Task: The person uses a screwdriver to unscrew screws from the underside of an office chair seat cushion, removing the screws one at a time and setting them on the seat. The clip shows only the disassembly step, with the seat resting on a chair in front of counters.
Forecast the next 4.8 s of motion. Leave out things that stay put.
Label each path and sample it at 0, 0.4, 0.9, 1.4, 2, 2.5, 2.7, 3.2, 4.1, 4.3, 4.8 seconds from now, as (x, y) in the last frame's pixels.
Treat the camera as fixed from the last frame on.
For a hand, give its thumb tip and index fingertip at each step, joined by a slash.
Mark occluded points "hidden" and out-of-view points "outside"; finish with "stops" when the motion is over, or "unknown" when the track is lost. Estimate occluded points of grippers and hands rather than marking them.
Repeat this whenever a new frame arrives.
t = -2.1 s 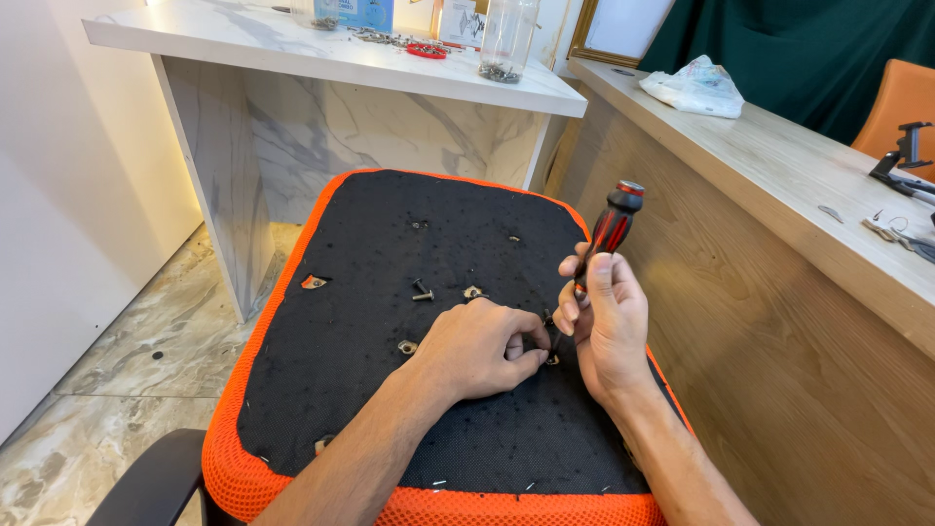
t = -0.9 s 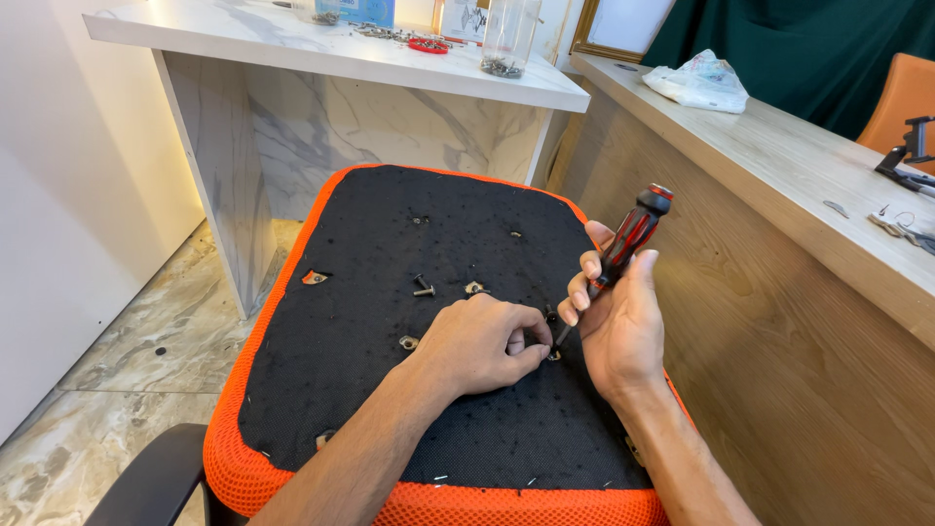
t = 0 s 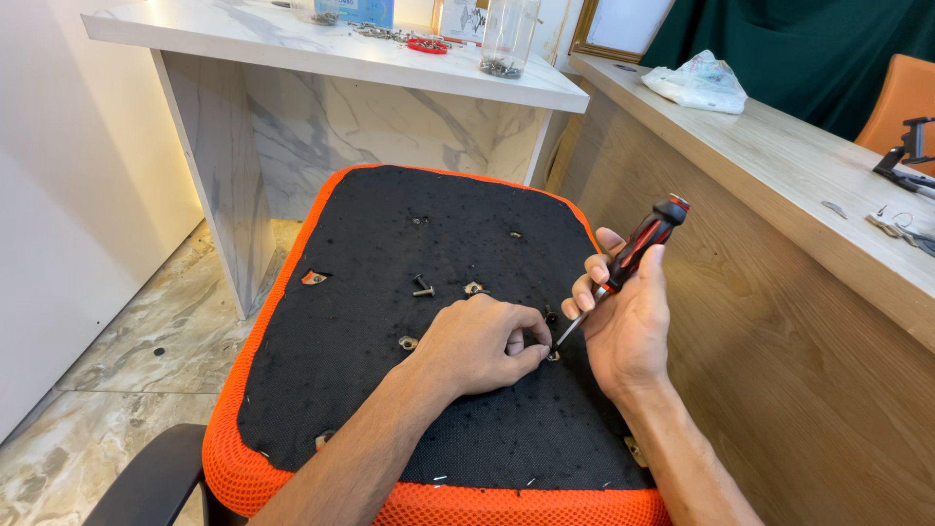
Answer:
right hand: (661, 249)/(602, 241) (620, 251)/(611, 252) (635, 250)/(612, 245) (623, 248)/(605, 247) (653, 252)/(598, 243) (656, 254)/(610, 239) (637, 247)/(600, 235) (630, 248)/(604, 239) (648, 252)/(597, 239) (629, 244)/(599, 241) (616, 244)/(601, 244)

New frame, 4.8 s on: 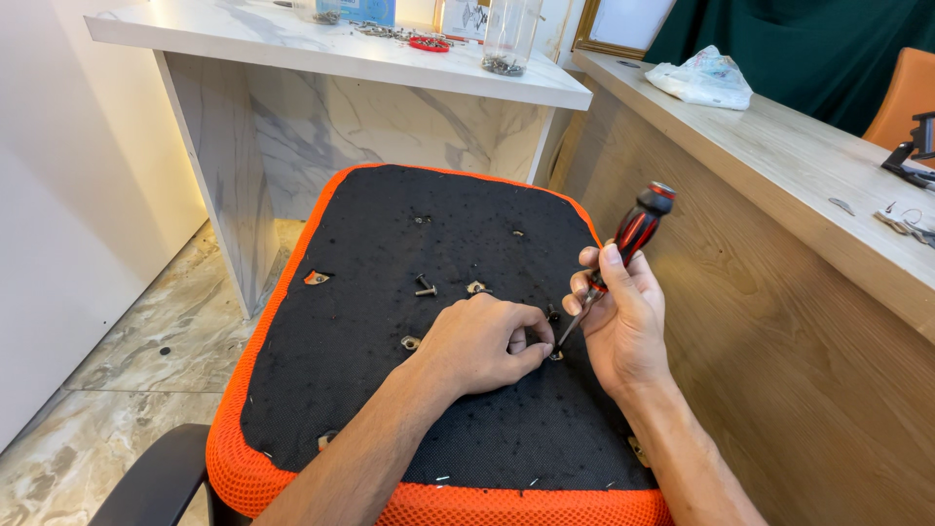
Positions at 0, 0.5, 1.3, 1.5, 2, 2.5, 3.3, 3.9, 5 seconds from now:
red and black screwdriver: (618, 254) (613, 253) (615, 256) (620, 258) (638, 267) (617, 256) (607, 251) (625, 260) (627, 269)
right hand: (618, 243)/(604, 242) (623, 243)/(604, 245) (649, 248)/(594, 239) (631, 246)/(604, 251) (629, 249)/(610, 250) (612, 252)/(588, 245) (614, 245)/(595, 237) (622, 252)/(608, 243) (644, 249)/(619, 240)

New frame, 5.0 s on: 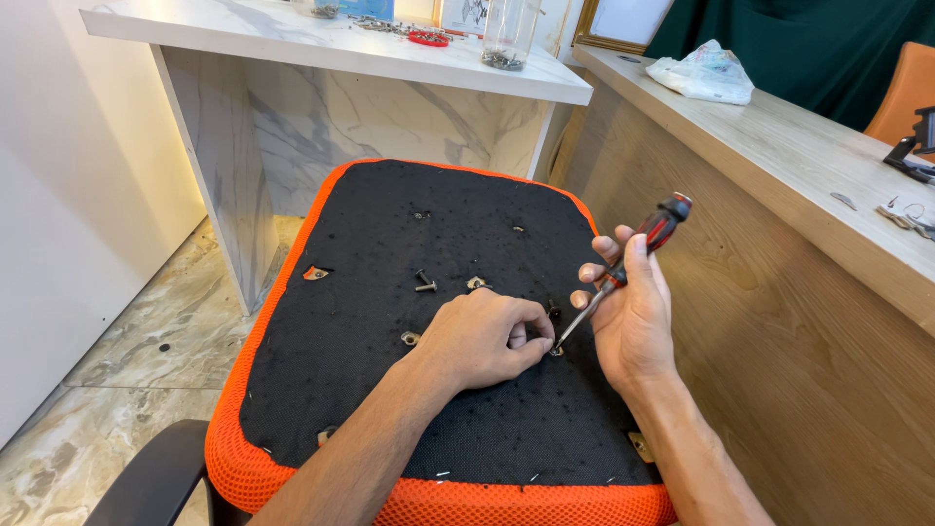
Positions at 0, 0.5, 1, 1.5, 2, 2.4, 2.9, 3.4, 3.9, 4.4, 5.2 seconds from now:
red and black screwdriver: (630, 263) (623, 254) (616, 251) (616, 249) (615, 253) (619, 252) (610, 249) stops
right hand: (646, 243)/(621, 234) (651, 246)/(603, 236) (658, 245)/(596, 231) (649, 244)/(590, 231) (649, 243)/(596, 231) (641, 244)/(593, 234) (638, 248)/(589, 233) (647, 246)/(596, 232) (639, 243)/(597, 227) (633, 240)/(588, 229) (639, 242)/(579, 232)

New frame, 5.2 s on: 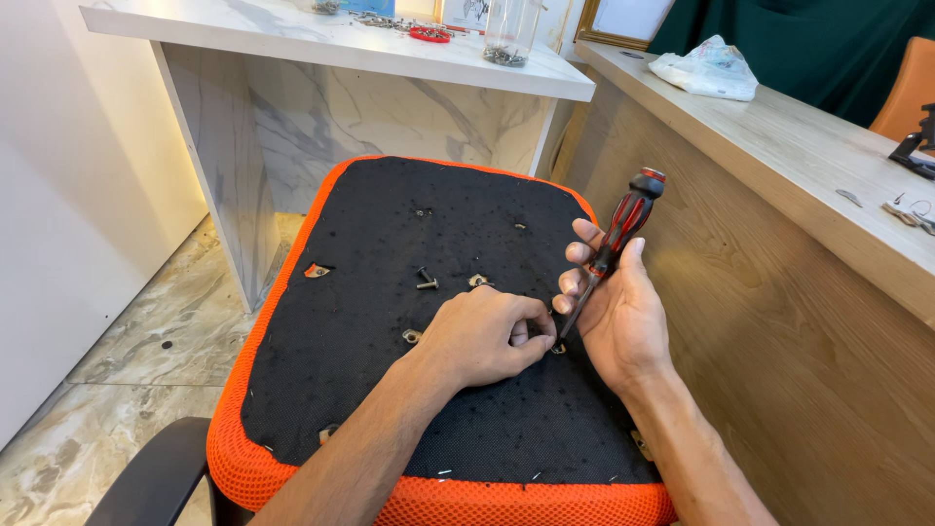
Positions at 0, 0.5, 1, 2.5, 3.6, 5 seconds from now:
left hand: (546, 347)/(545, 340) (545, 348)/(545, 342) (521, 346)/(541, 311) (519, 343)/(539, 328) stops
right hand: (643, 239)/(582, 229) (645, 235)/(596, 229) (625, 239)/(592, 230) (633, 238)/(593, 231) (628, 239)/(604, 232) (610, 243)/(603, 240)

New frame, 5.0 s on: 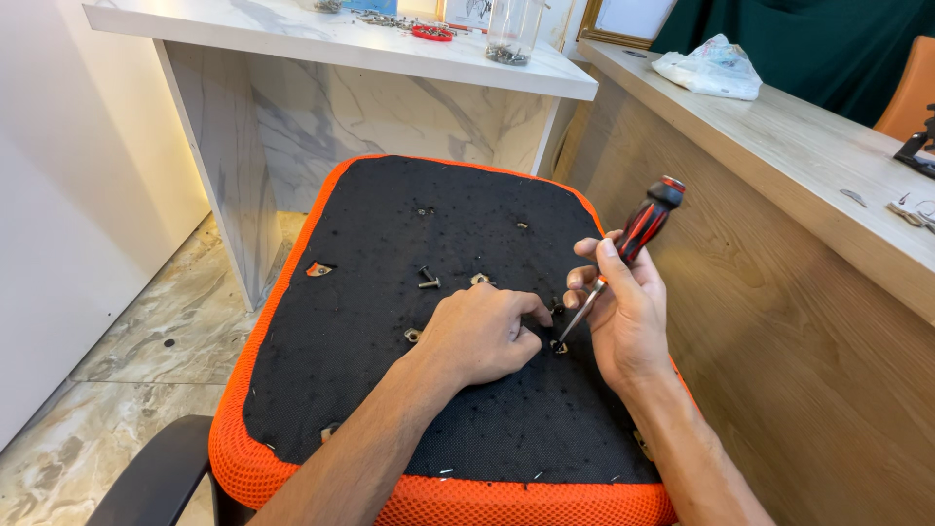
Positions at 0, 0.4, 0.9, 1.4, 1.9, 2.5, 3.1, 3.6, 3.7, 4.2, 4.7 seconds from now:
left hand: (520, 341)/(540, 327) (522, 341)/(542, 328) (527, 343)/(548, 342) (528, 343)/(548, 341) (527, 342)/(549, 342) (523, 343)/(542, 327) (525, 340)/(548, 336) stops
right hand: (612, 242)/(605, 239) (664, 242)/(625, 223) (660, 241)/(626, 224) (660, 241)/(629, 222) (665, 241)/(634, 221) (668, 241)/(606, 221) (672, 237)/(620, 224) (671, 238)/(618, 225) (668, 238)/(617, 222) (650, 238)/(601, 218) (648, 239)/(603, 216)

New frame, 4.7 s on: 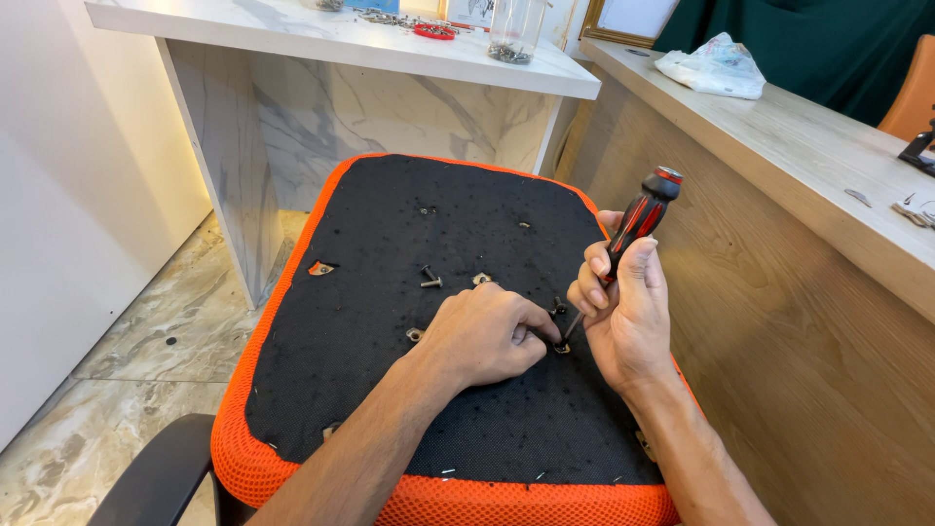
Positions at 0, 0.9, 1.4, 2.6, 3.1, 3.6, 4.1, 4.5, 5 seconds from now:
red and black screwdriver: (622, 245) (629, 248) (614, 246) (640, 255) (637, 252) (633, 250) (626, 247) (632, 251) (633, 252)
right hand: (652, 239)/(606, 216) (647, 238)/(619, 222) (643, 238)/(595, 228) (664, 231)/(621, 234) (682, 234)/(616, 231) (671, 239)/(610, 224) (655, 239)/(606, 225) (673, 240)/(610, 228) (671, 237)/(610, 226)

